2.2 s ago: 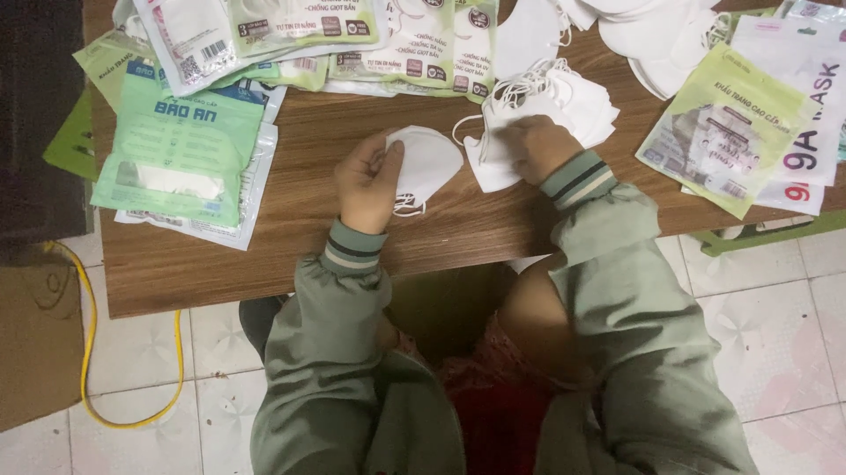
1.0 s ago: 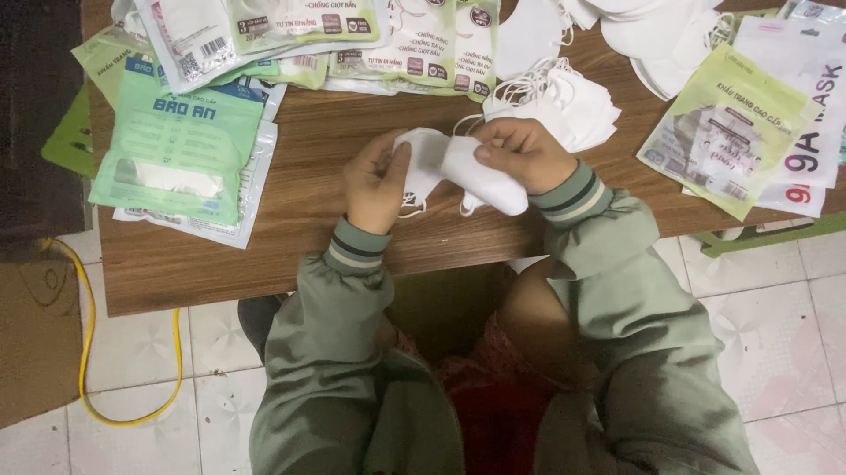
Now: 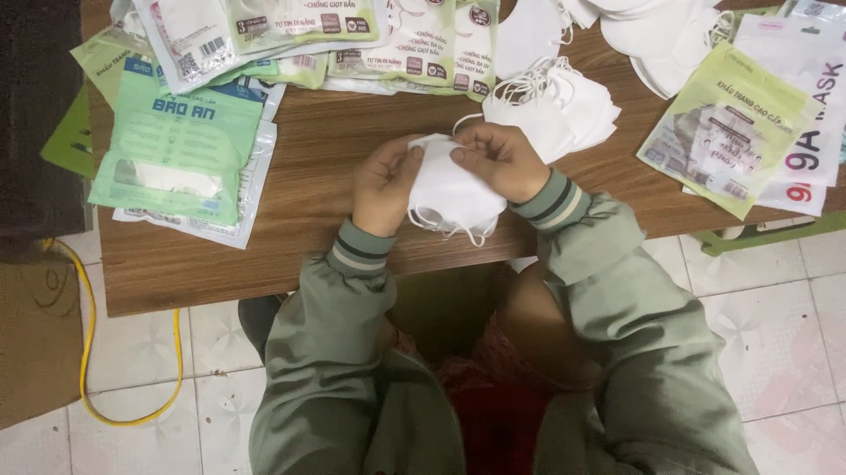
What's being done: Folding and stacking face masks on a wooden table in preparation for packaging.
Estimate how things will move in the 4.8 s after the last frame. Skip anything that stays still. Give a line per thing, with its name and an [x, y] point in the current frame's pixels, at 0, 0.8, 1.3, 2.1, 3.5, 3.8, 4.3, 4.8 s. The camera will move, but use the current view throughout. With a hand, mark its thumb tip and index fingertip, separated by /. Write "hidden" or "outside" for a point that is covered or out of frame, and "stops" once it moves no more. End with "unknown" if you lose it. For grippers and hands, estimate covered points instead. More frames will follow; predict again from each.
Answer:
stack of white face masks: [434, 172] [437, 173] [433, 160] [336, 124] [421, 166] [420, 160] stops
white folded face mask: [453, 189] [441, 171] [433, 153] [449, 135] [431, 169] hidden hidden hidden
left hand: [418, 148]/[423, 139] [421, 149]/[409, 117] [417, 154]/[423, 141] [309, 129]/[299, 111] [401, 142]/[408, 146] [389, 136]/[398, 142] stops
right hand: [455, 152]/[449, 148] [438, 173]/[443, 141] [443, 157]/[443, 126] [475, 139]/[470, 127] [451, 149]/[446, 129] [491, 131]/[489, 114] [524, 162]/[521, 118] [532, 154]/[517, 125]

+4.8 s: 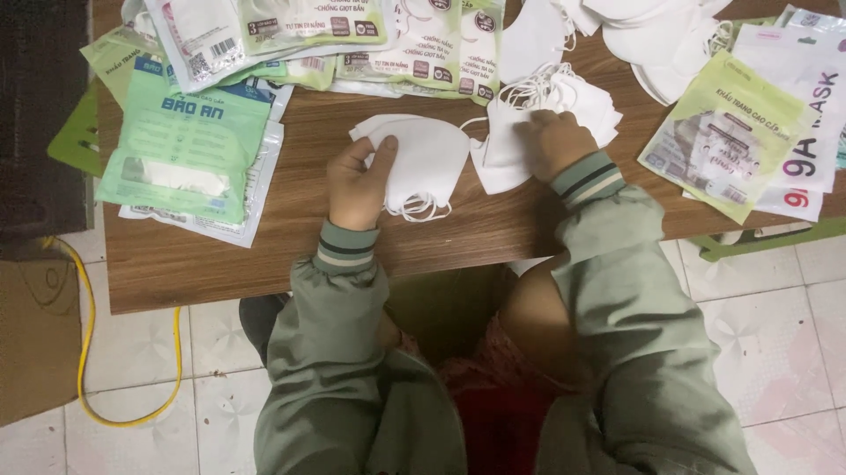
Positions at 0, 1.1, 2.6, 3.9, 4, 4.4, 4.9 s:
white folded face mask: [510, 135] [456, 172] hidden hidden hidden hidden hidden
white folded face mask: hidden hidden [517, 134] [519, 100] [507, 110] [453, 173] [448, 173]
left hand: [387, 137]/[398, 142] [417, 146]/[411, 150] [403, 147]/[403, 145] [400, 148]/[407, 147] [393, 145]/[402, 144] [407, 145]/[413, 148] [417, 152]/[417, 152]
right hand: [533, 159]/[518, 130] [468, 148]/[461, 145] [528, 172]/[511, 136] [548, 94]/[544, 90] [546, 97]/[537, 92] [474, 138]/[462, 134] [465, 145]/[456, 141]

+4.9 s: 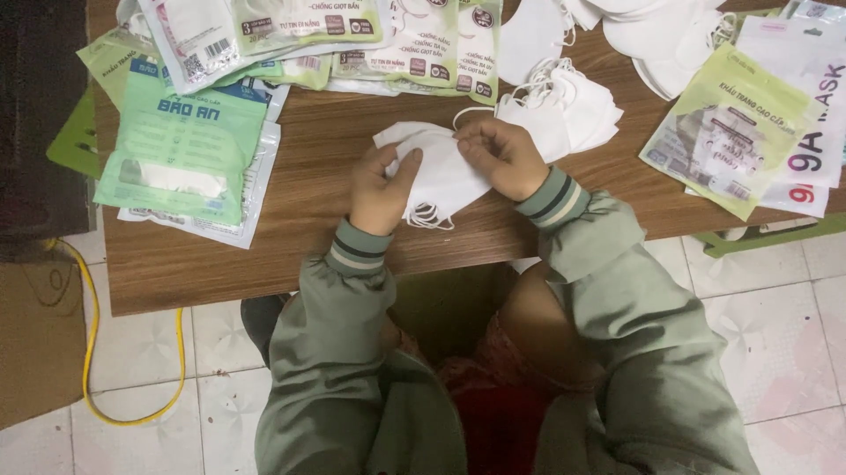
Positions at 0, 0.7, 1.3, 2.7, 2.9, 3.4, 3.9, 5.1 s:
stack of white face masks: [428, 166] [428, 164] [427, 164] [428, 170] [428, 170] [429, 168] [433, 169] [413, 159]
white folded face mask: [496, 157] [496, 157] [493, 152] [458, 180] [457, 179] [451, 173] [444, 172] hidden
left hand: [415, 151]/[415, 150] [408, 148]/[409, 148] [408, 144]/[405, 141] [415, 147]/[419, 150] [414, 145]/[418, 149] [413, 145]/[417, 147] [415, 147]/[420, 151] [394, 144]/[398, 144]
right hand: [464, 143]/[454, 139] [515, 165]/[506, 131] [528, 139]/[518, 130] [459, 152]/[446, 147] [460, 152]/[448, 146] [461, 148]/[457, 141] [457, 150]/[453, 145] [477, 163]/[475, 141]

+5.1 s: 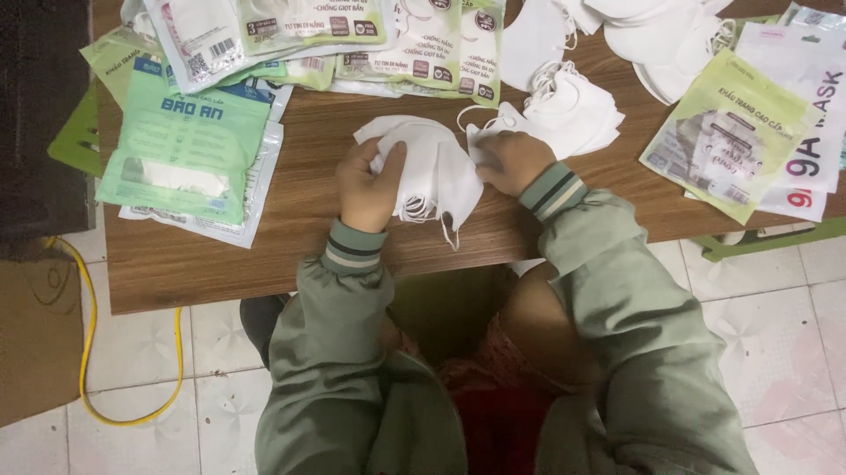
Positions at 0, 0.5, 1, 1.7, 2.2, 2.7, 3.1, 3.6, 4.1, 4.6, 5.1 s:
stack of white face masks: [415, 161] [423, 165] [401, 150] [429, 171] [428, 165] [429, 165] [424, 163] [421, 164] [409, 158] [407, 156] [417, 155]
white folded face mask: [496, 128] [496, 128] [496, 128] [496, 128] [496, 128] [497, 127] [491, 133] [490, 134] [469, 139] [469, 143] [438, 135]
left hand: [396, 146]/[400, 146] [407, 146]/[411, 145] [389, 141]/[389, 140] [423, 152]/[422, 151] [404, 144]/[406, 144] [405, 145]/[407, 143] [402, 146]/[407, 148] [404, 146]/[406, 141] [391, 138]/[396, 137] [388, 141]/[392, 139] [389, 135]/[396, 133]
right hand: [478, 166]/[477, 144] [449, 176]/[448, 134] [467, 175]/[463, 167] [459, 153]/[457, 152] [477, 166]/[477, 136] [487, 160]/[478, 144] [521, 99]/[524, 70] [508, 102]/[515, 78] [502, 128]/[486, 99] [480, 126]/[476, 113] [466, 157]/[457, 153]

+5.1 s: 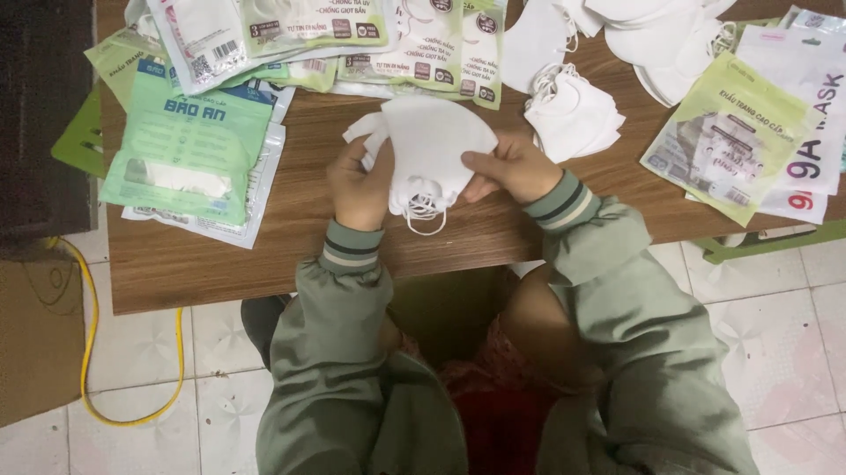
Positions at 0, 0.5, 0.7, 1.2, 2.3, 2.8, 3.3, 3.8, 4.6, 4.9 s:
stack of white face masks: [418, 158] [424, 158] [429, 158] [423, 158] [443, 180] [437, 179] [437, 171] [439, 169] [449, 180] [459, 180]
left hand: [390, 138]/[397, 137] [388, 134]/[393, 133] [380, 132]/[396, 132] [400, 148]/[350, 105] [398, 143]/[392, 132] [389, 138]/[405, 133] [389, 134]/[401, 130] [397, 137]/[406, 132] [466, 173]/[445, 146] [480, 221]/[449, 144]
right hand: [467, 161]/[457, 157] [452, 164]/[453, 150] [450, 170]/[447, 159] [457, 158]/[455, 152] [448, 186]/[445, 150] [432, 192]/[431, 160] [438, 191]/[433, 148] [438, 181]/[442, 177] [437, 176]/[452, 187] [438, 175]/[454, 180]

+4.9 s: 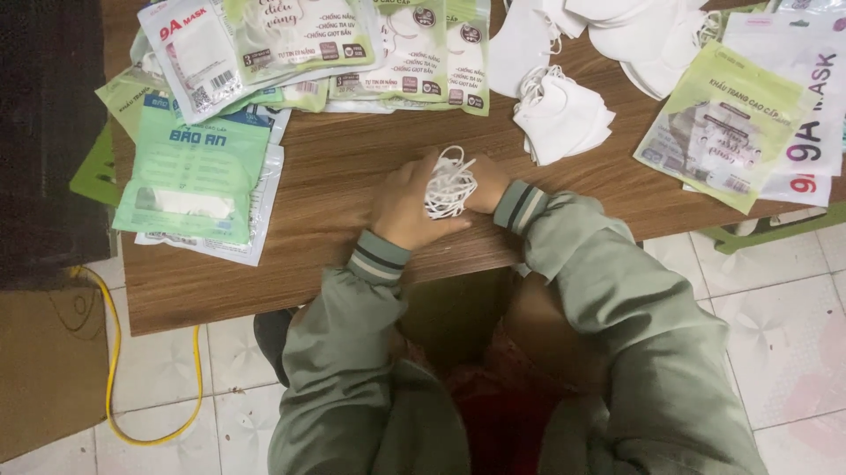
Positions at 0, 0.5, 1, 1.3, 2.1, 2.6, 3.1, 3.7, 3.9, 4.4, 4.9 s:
stack of white face masks: [449, 186] [439, 174] [425, 170] [422, 188] [410, 194] stops
left hand: [471, 224]/[437, 151] [437, 188]/[436, 166] [415, 154]/[396, 142] [393, 141]/[383, 144] [372, 153]/[396, 161] stops
right hand: [430, 182]/[446, 186] [436, 193]/[438, 163] [433, 169]/[425, 151] [425, 187]/[422, 170] [442, 180]/[422, 158] [442, 175]/[424, 153] [443, 176]/[425, 166] [434, 174]/[432, 118] [440, 172]/[430, 131] [458, 159]/[432, 147] [434, 172]/[435, 116]

